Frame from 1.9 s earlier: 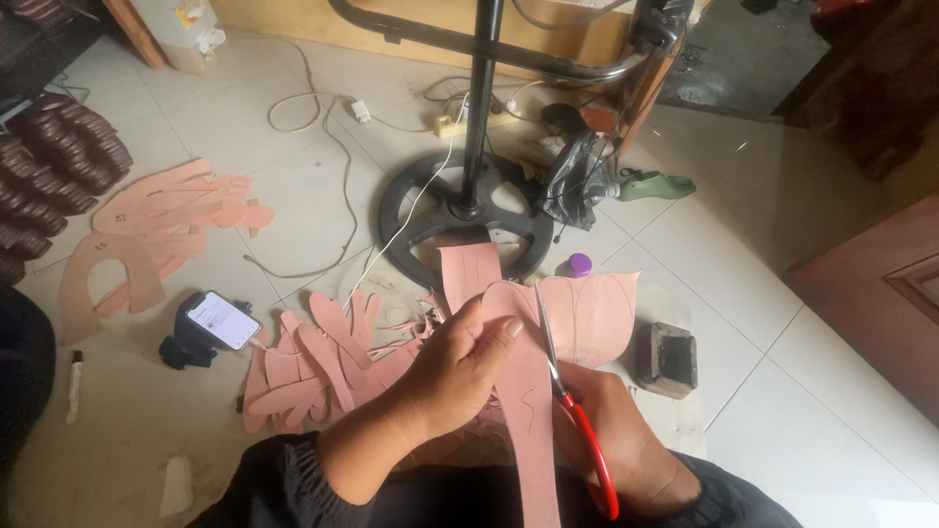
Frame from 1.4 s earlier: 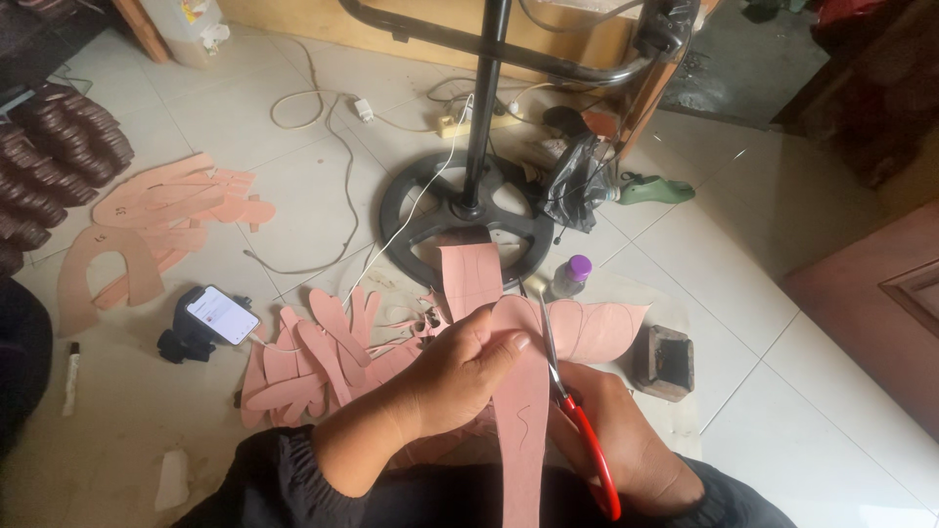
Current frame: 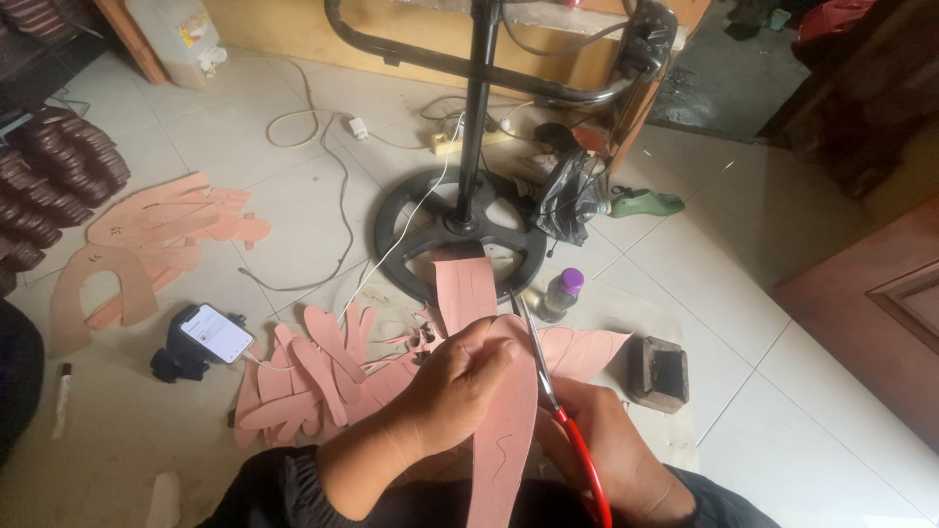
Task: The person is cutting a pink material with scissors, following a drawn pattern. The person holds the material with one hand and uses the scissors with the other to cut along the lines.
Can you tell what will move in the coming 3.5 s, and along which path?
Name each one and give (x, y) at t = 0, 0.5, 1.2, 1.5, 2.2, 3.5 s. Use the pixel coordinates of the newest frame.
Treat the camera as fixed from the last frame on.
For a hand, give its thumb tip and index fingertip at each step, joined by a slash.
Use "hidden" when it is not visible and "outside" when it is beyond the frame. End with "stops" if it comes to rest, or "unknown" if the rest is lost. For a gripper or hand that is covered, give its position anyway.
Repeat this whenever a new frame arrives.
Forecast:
red-handled scissors: (555, 406) (559, 407) (566, 411) (565, 420) (560, 427) (613, 344)
narrow rounded pink strip: (503, 425) (499, 434) (487, 442) (476, 451) (423, 475) hidden
wide pink sheet with drawn outlines: (582, 352) (583, 356) (584, 372) (576, 381) (513, 349) (513, 349)
left hand: (515, 346)/(514, 363) (518, 360)/(517, 370) (519, 362)/(538, 368) (515, 367)/(530, 378) (504, 395)/(514, 406) (371, 305)/(364, 294)
right hand: (534, 420)/(524, 408) (539, 422)/(528, 422) (541, 430)/(532, 423) (539, 431)/(520, 425) (536, 440)/(529, 442) (584, 359)/(605, 379)

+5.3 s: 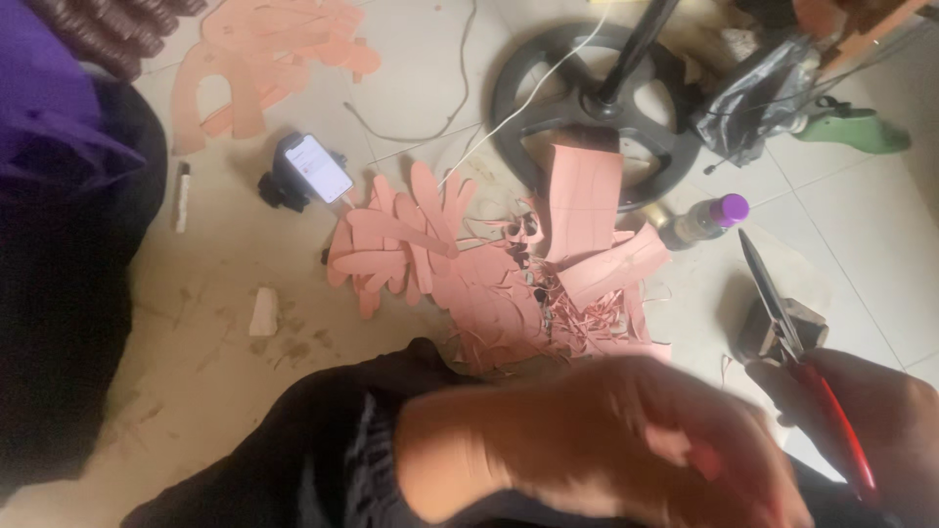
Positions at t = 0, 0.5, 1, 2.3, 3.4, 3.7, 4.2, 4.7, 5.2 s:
red-handled scissors: (800, 359) (779, 364) (778, 407) (737, 262) (665, 311) (696, 309) (708, 311) (714, 309) (725, 328)
wide pink sheet with drawn outlines: (613, 265) (613, 265) (610, 260) (800, 110) (651, 50) (628, 134) (617, 160) (595, 122) (629, 91)
left hand: (736, 519)/(738, 519) (557, 275)/(562, 267) (569, 288)/(557, 241) (649, 194)/(656, 179) (674, 196)/(678, 191) (679, 229)/(685, 221) (682, 243)/(693, 256) (669, 234)/(674, 259) (674, 242)/(678, 249)
right hand: (763, 367)/(782, 387) (744, 400)/(775, 410) (770, 445)/(795, 448) (690, 269)/(701, 259) (635, 312)/(631, 279) (669, 303)/(654, 260) (690, 298)/(658, 279) (689, 308)/(664, 320) (698, 327)/(692, 345)

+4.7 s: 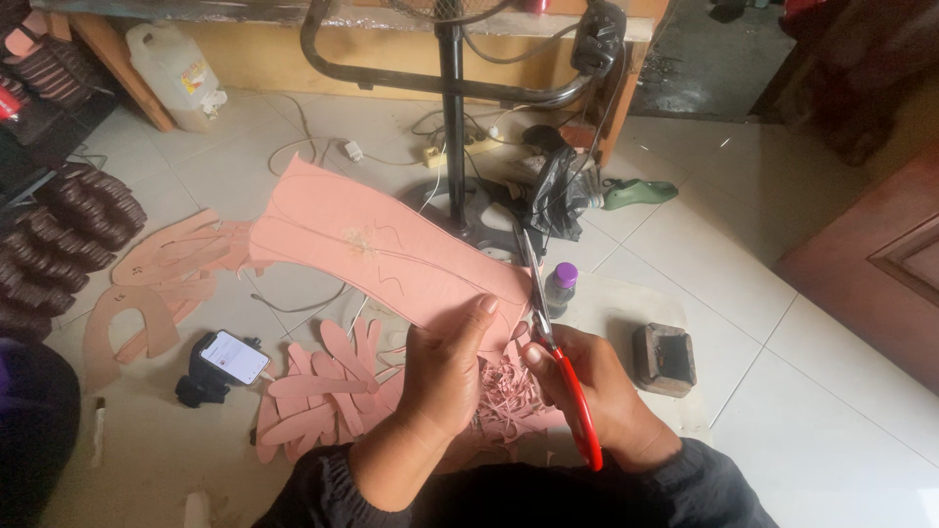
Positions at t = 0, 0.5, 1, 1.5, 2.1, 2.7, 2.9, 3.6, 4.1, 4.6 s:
red-handled scissors: (552, 343) (566, 355) (566, 367) (567, 371) (556, 369) (542, 369) (547, 369) (547, 367) (550, 378) (552, 379)
wide pink sheet with drawn outlines: (387, 252) (403, 229) (430, 217) (423, 219) (444, 219) (433, 237) (436, 240) (451, 247) (470, 264) (469, 264)
left hand: (488, 303)/(504, 318) (494, 306)/(506, 310) (496, 320)/(491, 337) (490, 318)/(492, 320) (495, 328)/(479, 347) (456, 283)/(460, 288) (484, 293)/(486, 289) (496, 302)/(500, 296) (509, 321)/(518, 313) (509, 319)/(514, 315)
right hand: (528, 349)/(530, 366) (541, 360)/(559, 378) (541, 370)/(555, 389) (540, 379)/(571, 404) (529, 374)/(550, 398) (515, 373)/(557, 401) (518, 377)/(547, 399) (527, 383)/(536, 403) (527, 394)/(517, 379) (531, 389)/(525, 379)

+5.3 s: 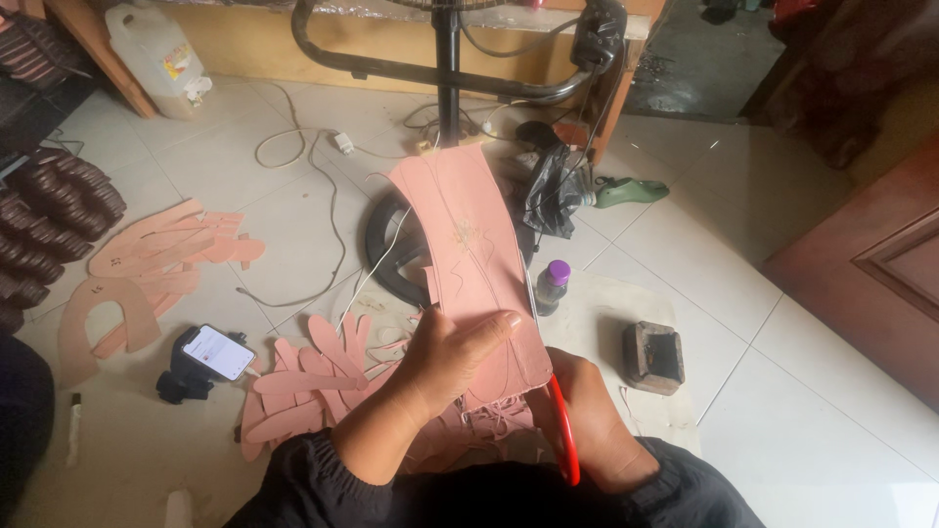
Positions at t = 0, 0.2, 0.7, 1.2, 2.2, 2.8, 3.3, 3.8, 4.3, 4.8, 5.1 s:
red-handled scissors: (553, 381) (559, 393) (562, 383) (562, 403) (559, 391) (557, 388) (558, 379) (550, 361) (600, 317) (564, 330) (536, 364)
wide pink sheet with drawn outlines: (474, 271) (487, 278) (481, 276) (470, 310) (478, 322) (487, 339) (484, 334) (490, 344) (506, 361) (480, 359) (473, 367)
left hand: (512, 320)/(517, 321) (522, 331)/(527, 332) (521, 327)/(527, 330) (489, 295)/(499, 295) (499, 312)/(506, 309) (503, 321)/(509, 317) (505, 312)/(511, 311) (514, 326)/(520, 321) (531, 364)/(528, 356) (495, 311)/(501, 309) (485, 302)/(489, 306)
right hand: (532, 390)/(525, 387) (524, 386)/(520, 362) (532, 381)/(528, 389) (511, 412)/(509, 379) (508, 418)/(513, 383) (507, 407)/(512, 376) (512, 387)/(515, 381) (524, 377)/(522, 383) (576, 325)/(550, 335) (538, 362)/(530, 368) (520, 394)/(516, 395)

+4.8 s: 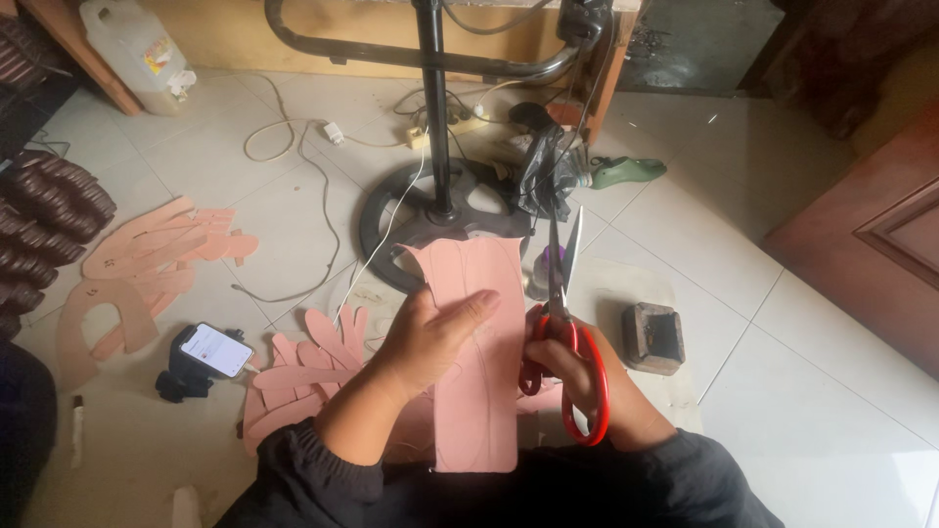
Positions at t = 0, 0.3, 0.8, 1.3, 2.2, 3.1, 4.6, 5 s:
red-handled scissors: (559, 315) (533, 350) (535, 354) (533, 352) (535, 356) (539, 356) stops
wide pink sheet with drawn outlines: (475, 348) (468, 356) (471, 370) (478, 368) (474, 374) (476, 386) (468, 387) (465, 395)
left hand: (489, 299)/(496, 297) (478, 290)/(483, 294) (480, 291)/(490, 296) (485, 291)/(493, 293) (483, 300)/(488, 310) (495, 314)/(497, 319) (496, 320)/(495, 324) (501, 342)/(486, 365)
right hand: (534, 349)/(526, 355) (518, 382)/(513, 382) (519, 376)/(514, 388) (530, 366)/(523, 375) (526, 381)/(524, 385) (523, 377)/(519, 382) (528, 371)/(534, 399) (529, 379)/(524, 389)

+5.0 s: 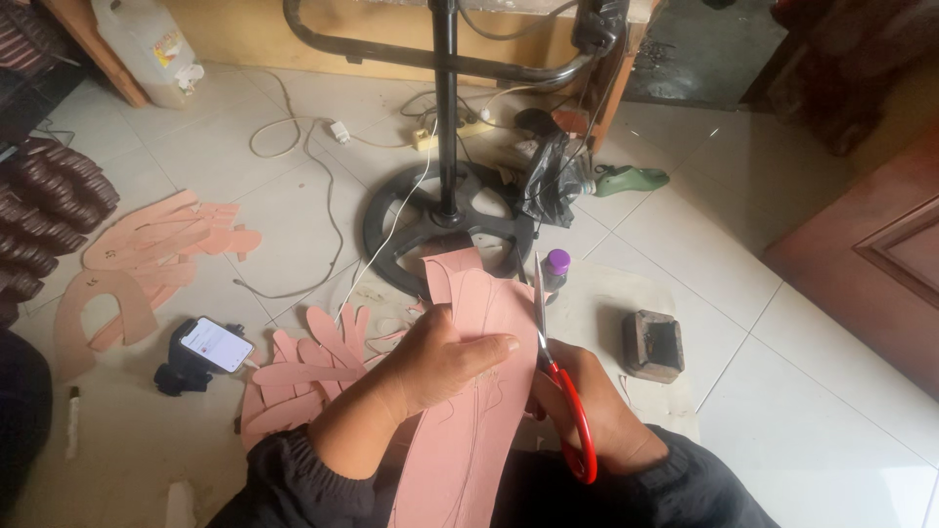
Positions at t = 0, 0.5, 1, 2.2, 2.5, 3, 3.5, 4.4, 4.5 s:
red-handled scissors: (547, 361) (556, 358) (557, 359) (631, 293) (610, 306) (544, 346) stops
wide pink sheet with drawn outlines: (469, 396) (465, 398) (466, 399) (521, 287) (468, 234) (415, 222) (420, 245) (413, 259) (413, 260)
left hand: (507, 344)/(491, 367) (508, 347)/(501, 361) (506, 351)/(495, 366) (507, 323)/(489, 305) (525, 320)/(533, 315) (480, 281)/(497, 283) (495, 284)/(514, 292) (494, 292)/(513, 298) (496, 282)/(512, 304)
right hand: (533, 382)/(527, 391) (536, 383)/(527, 382) (537, 384)/(528, 378) (593, 300)/(579, 298) (566, 314)/(551, 318) (507, 372)/(514, 360) (506, 374)/(509, 362) (515, 366)/(518, 357) (518, 364)/(520, 361)

